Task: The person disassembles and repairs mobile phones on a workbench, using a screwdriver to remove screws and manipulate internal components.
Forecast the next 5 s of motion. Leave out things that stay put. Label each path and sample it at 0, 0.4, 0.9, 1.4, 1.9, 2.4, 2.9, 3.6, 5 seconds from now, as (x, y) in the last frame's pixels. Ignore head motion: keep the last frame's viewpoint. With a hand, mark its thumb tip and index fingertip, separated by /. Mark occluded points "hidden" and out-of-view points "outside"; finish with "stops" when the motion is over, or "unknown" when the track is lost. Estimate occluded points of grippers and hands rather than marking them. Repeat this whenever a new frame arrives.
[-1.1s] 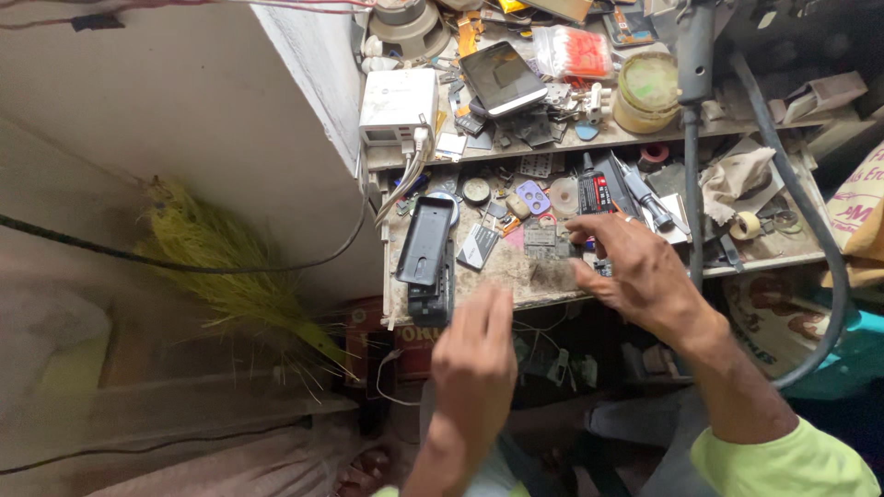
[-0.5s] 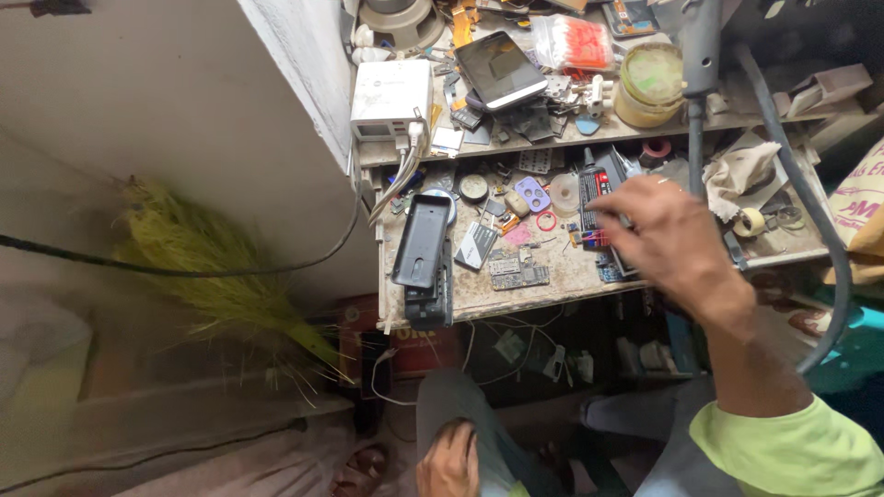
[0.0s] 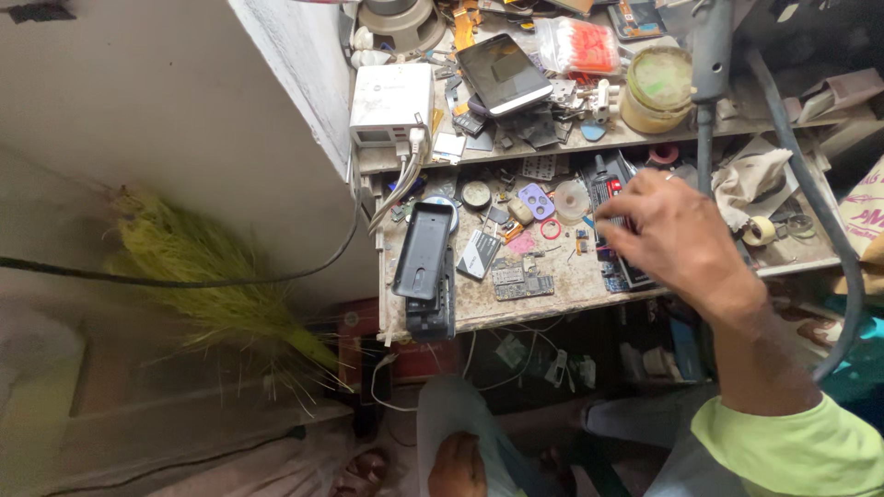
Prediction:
small round metal tin: (475, 195) (475, 195) (475, 195) (475, 194) (532, 185) (497, 219) stops
purple phone camera cover: (536, 202) (536, 202) (536, 202) (536, 202) (536, 202) (536, 202) (536, 202) (569, 178) (550, 218)
black and red packet: (609, 202) (609, 202) (609, 202) (609, 202) (609, 202) (609, 202) (609, 202) (609, 202) (619, 218)
right hand: (604, 229)/(605, 214) (539, 225)/(530, 195) (496, 215)/(506, 199) (471, 215)/(491, 184) (528, 204)/(539, 165) (544, 210)/(544, 179) (559, 200)/(564, 163) (578, 191)/(578, 166) (576, 233)/(615, 163)

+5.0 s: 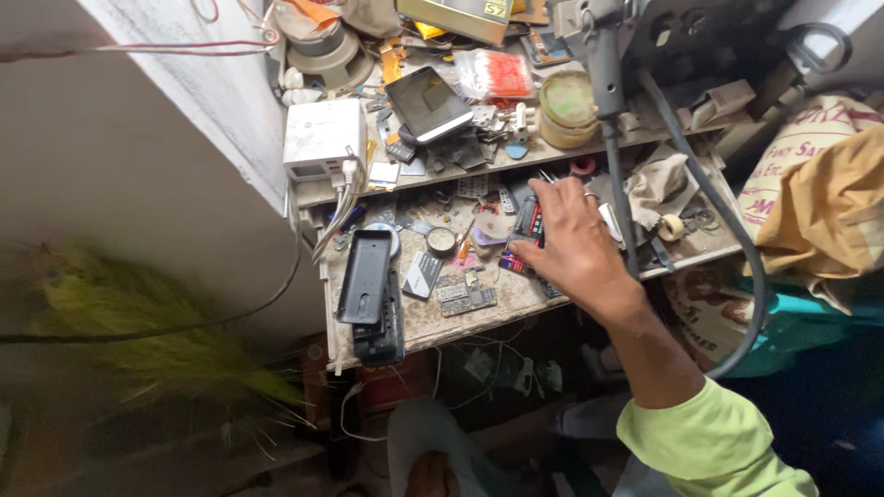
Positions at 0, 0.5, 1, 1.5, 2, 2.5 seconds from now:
black and red packet: (526, 232) (595, 191) (656, 186) stops
black phone battery: (574, 274) (574, 274) (574, 274) (569, 266) (638, 208) hidden
orange cotton swab: hidden (532, 235) (532, 235) (522, 221) (512, 206) (506, 213)
left hand: (451, 451)/(448, 452) (453, 452)/(449, 453) (456, 447)/(452, 439) (526, 246)/(533, 230) (517, 227)/(512, 224) (509, 237)/(504, 229)
right hand: (514, 246)/(539, 179) (578, 210)/(592, 159) (651, 186)/(676, 176) (569, 278)/(589, 236) (641, 212)/(641, 204) (541, 238)/(545, 225)

